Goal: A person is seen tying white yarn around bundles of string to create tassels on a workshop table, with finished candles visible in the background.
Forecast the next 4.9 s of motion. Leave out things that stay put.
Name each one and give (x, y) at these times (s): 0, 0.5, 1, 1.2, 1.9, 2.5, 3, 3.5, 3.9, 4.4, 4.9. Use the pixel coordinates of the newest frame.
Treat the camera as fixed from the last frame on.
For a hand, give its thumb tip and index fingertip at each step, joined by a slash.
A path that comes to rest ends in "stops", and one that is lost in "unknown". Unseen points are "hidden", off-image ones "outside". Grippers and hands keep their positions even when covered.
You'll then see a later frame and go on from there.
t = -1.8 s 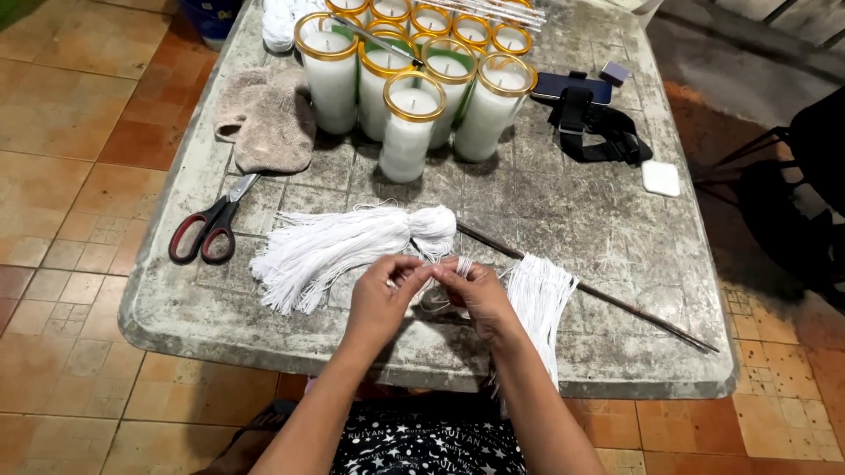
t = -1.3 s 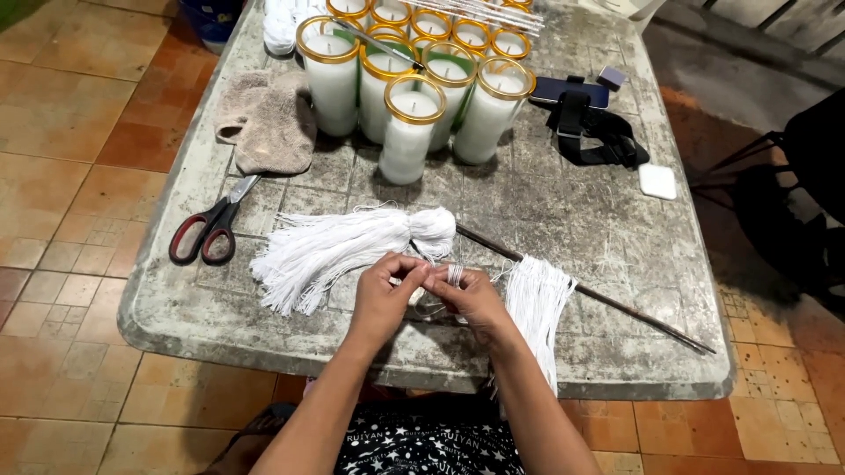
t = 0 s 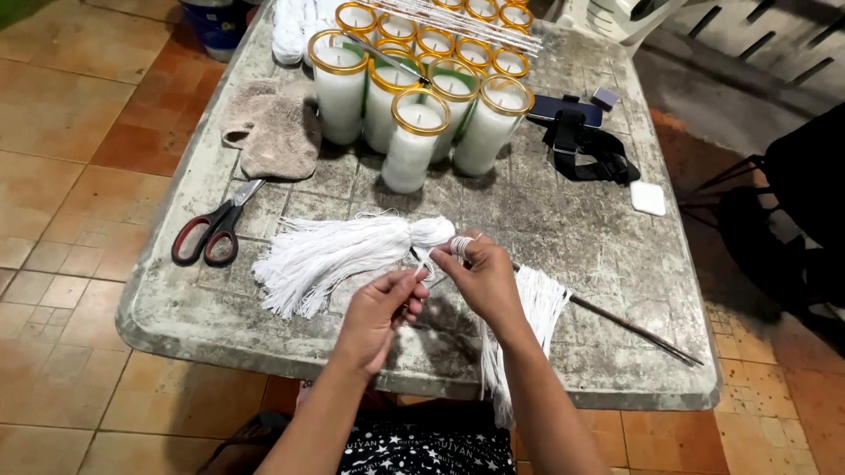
small bunch of white strings: (458, 248) (447, 255) (473, 261) (491, 261) (474, 263) (468, 263) (466, 261) (470, 264) (451, 262) (438, 280) (449, 273)
left hand: (410, 281)/(420, 276) (416, 271)/(421, 273) (442, 272)/(442, 274) (446, 271)/(446, 262) (440, 261)/(436, 266) (450, 270)/(448, 270) (427, 261)/(427, 264) (417, 262)/(418, 266) (427, 279)/(421, 277) (428, 263)/(428, 267) (434, 292)/(426, 297)
right hand: (435, 257)/(436, 252) (427, 275)/(424, 265) (431, 279)/(435, 267) (448, 270)/(456, 262) (446, 269)/(449, 267) (451, 260)/(445, 270) (450, 264)/(449, 272) (446, 268)/(448, 268) (422, 277)/(422, 277) (464, 248)/(431, 250) (479, 240)/(433, 237)

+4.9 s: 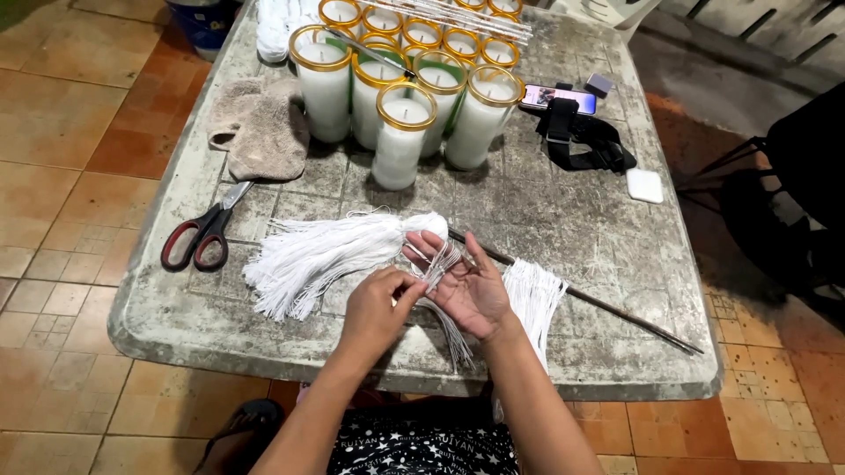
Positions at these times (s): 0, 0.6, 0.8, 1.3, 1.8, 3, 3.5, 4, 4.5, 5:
small bunch of white strings: (440, 268) (468, 284) (471, 291) (452, 251) (458, 255) (451, 256) (577, 409) (529, 244) (457, 281) (423, 281)
left hand: (425, 288)/(418, 293) (428, 317)/(418, 339) (401, 320)/(385, 348) (426, 264)/(423, 256) (417, 254)/(412, 257) (419, 263)/(421, 257) (404, 243)/(417, 244) (395, 282)/(415, 273) (364, 302)/(364, 294) (370, 314)/(362, 315)
right hand: (469, 233)/(422, 232) (508, 245)/(496, 228) (550, 226)/(536, 223) (437, 264)/(435, 254) (439, 268)/(437, 263) (427, 263)/(433, 267) (555, 423)/(541, 432) (502, 255)/(509, 248) (445, 291)/(448, 272) (391, 314)/(396, 303)

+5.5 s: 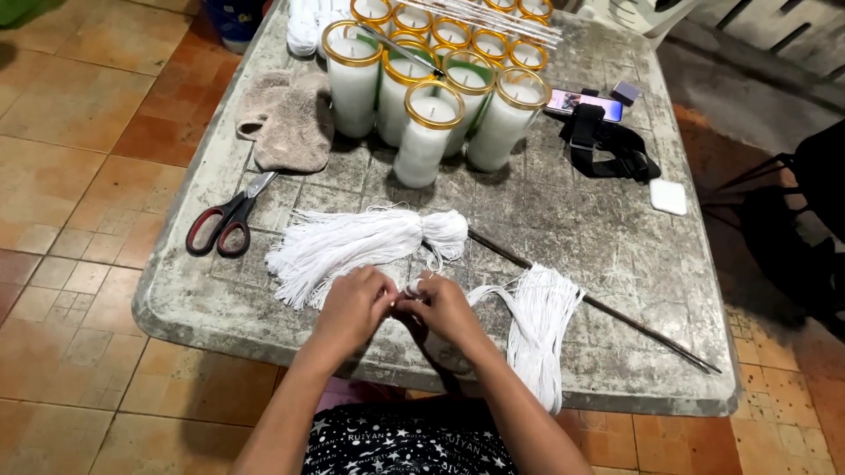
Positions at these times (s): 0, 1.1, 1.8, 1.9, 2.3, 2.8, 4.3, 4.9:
small bunch of white strings: (429, 280) (445, 276) (523, 266) (498, 268) (467, 268) (463, 260) (476, 272) (470, 270)
left hand: (394, 300)/(389, 297) (418, 271)/(420, 259) (400, 273)/(400, 271) (410, 271)/(412, 270) (429, 275)/(428, 271) (410, 272)/(409, 272) (440, 266)/(438, 268) (437, 270)/(437, 269)
right hand: (400, 313)/(405, 304) (417, 299)/(422, 291) (508, 242)/(511, 245) (512, 241)/(506, 248) (432, 288)/(435, 278) (431, 278)/(429, 266) (446, 281)/(449, 277) (449, 267)/(442, 279)

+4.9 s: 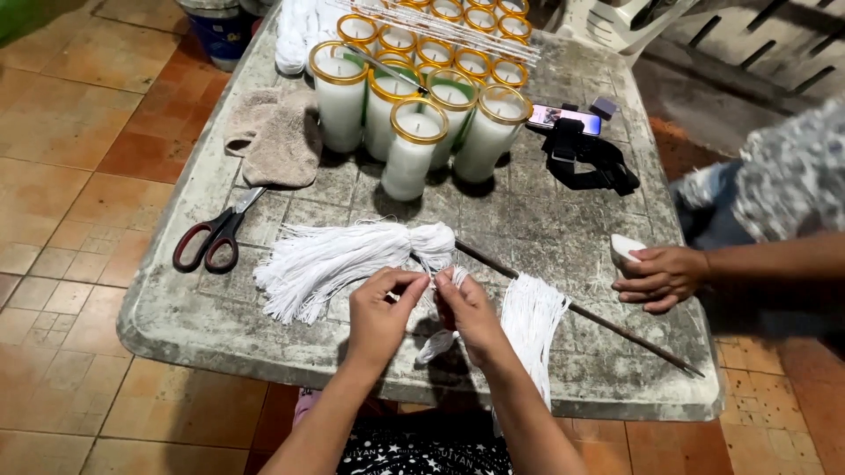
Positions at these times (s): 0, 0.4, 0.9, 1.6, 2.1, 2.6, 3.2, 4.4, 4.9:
small bunch of white strings: (458, 278) (458, 279) (461, 287) (467, 292) (455, 283) (439, 301) (443, 296) (485, 280) (465, 257)
left hand: (427, 279)/(426, 278) (413, 268)/(414, 273) (415, 270)/(417, 275) (406, 268)/(409, 274) (425, 286)/(417, 285) (440, 289)/(431, 286) (442, 300)/(434, 300) (415, 291)/(411, 285) (424, 255)/(431, 248)
right hand: (438, 276)/(432, 288) (442, 280)/(436, 288) (434, 285)/(432, 286) (430, 286)/(428, 282) (426, 286)/(428, 289) (450, 274)/(441, 277) (451, 271)/(424, 263) (471, 275)/(470, 272) (439, 266)/(451, 264)

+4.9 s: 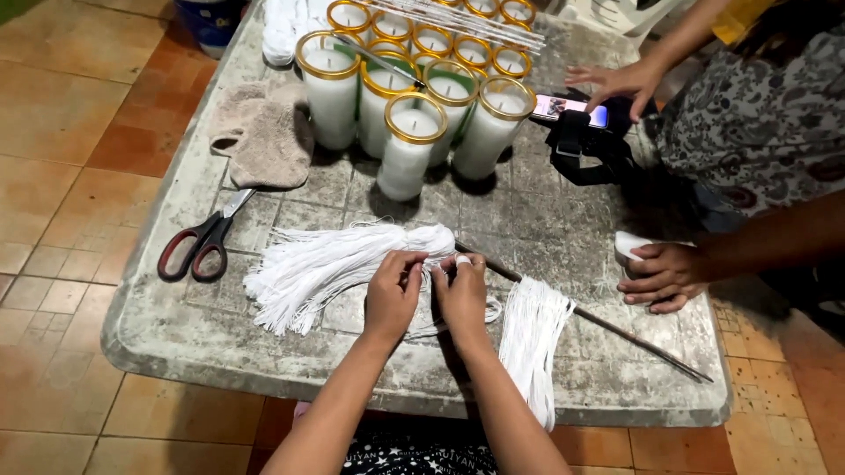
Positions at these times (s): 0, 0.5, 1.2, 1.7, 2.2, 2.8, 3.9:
small bunch of white strings: (462, 264) (458, 264) (493, 310) (559, 277) (409, 304) (402, 301) (431, 298)
left hand: (419, 264)/(426, 256) (415, 262)/(424, 253) (421, 266)/(441, 260) (380, 318)/(390, 309) (369, 336)/(361, 334) (372, 317)/(363, 316) (371, 279)/(383, 269)
right hand: (435, 272)/(448, 269) (436, 272)/(445, 272) (464, 339)/(457, 324) (526, 283)/(536, 282) (387, 338)/(388, 312) (381, 329)/(383, 311) (401, 310)/(406, 304)

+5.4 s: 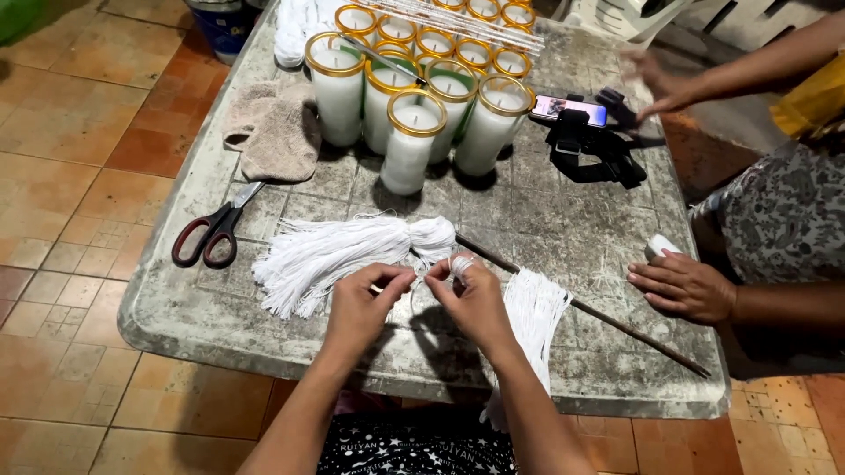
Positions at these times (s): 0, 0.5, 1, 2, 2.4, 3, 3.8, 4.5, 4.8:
small bunch of white strings: (459, 268) (441, 270) (474, 267) (463, 276) (463, 272) (463, 273) (464, 277) (472, 270) (460, 270)
left hand: (412, 277)/(412, 276) (397, 275)/(402, 278) (435, 276)/(437, 271) (430, 266)/(429, 268) (437, 274)/(435, 274) (418, 261)/(421, 269) (401, 256)/(404, 262) (415, 274)/(409, 262) (416, 276)/(410, 266)
right hand: (424, 281)/(429, 278) (407, 278)/(417, 279) (435, 271)/(437, 276) (434, 277)/(437, 277) (440, 269)/(439, 278) (434, 272)/(435, 278) (431, 278)/(430, 279) (434, 276)/(439, 278) (440, 264)/(427, 272)

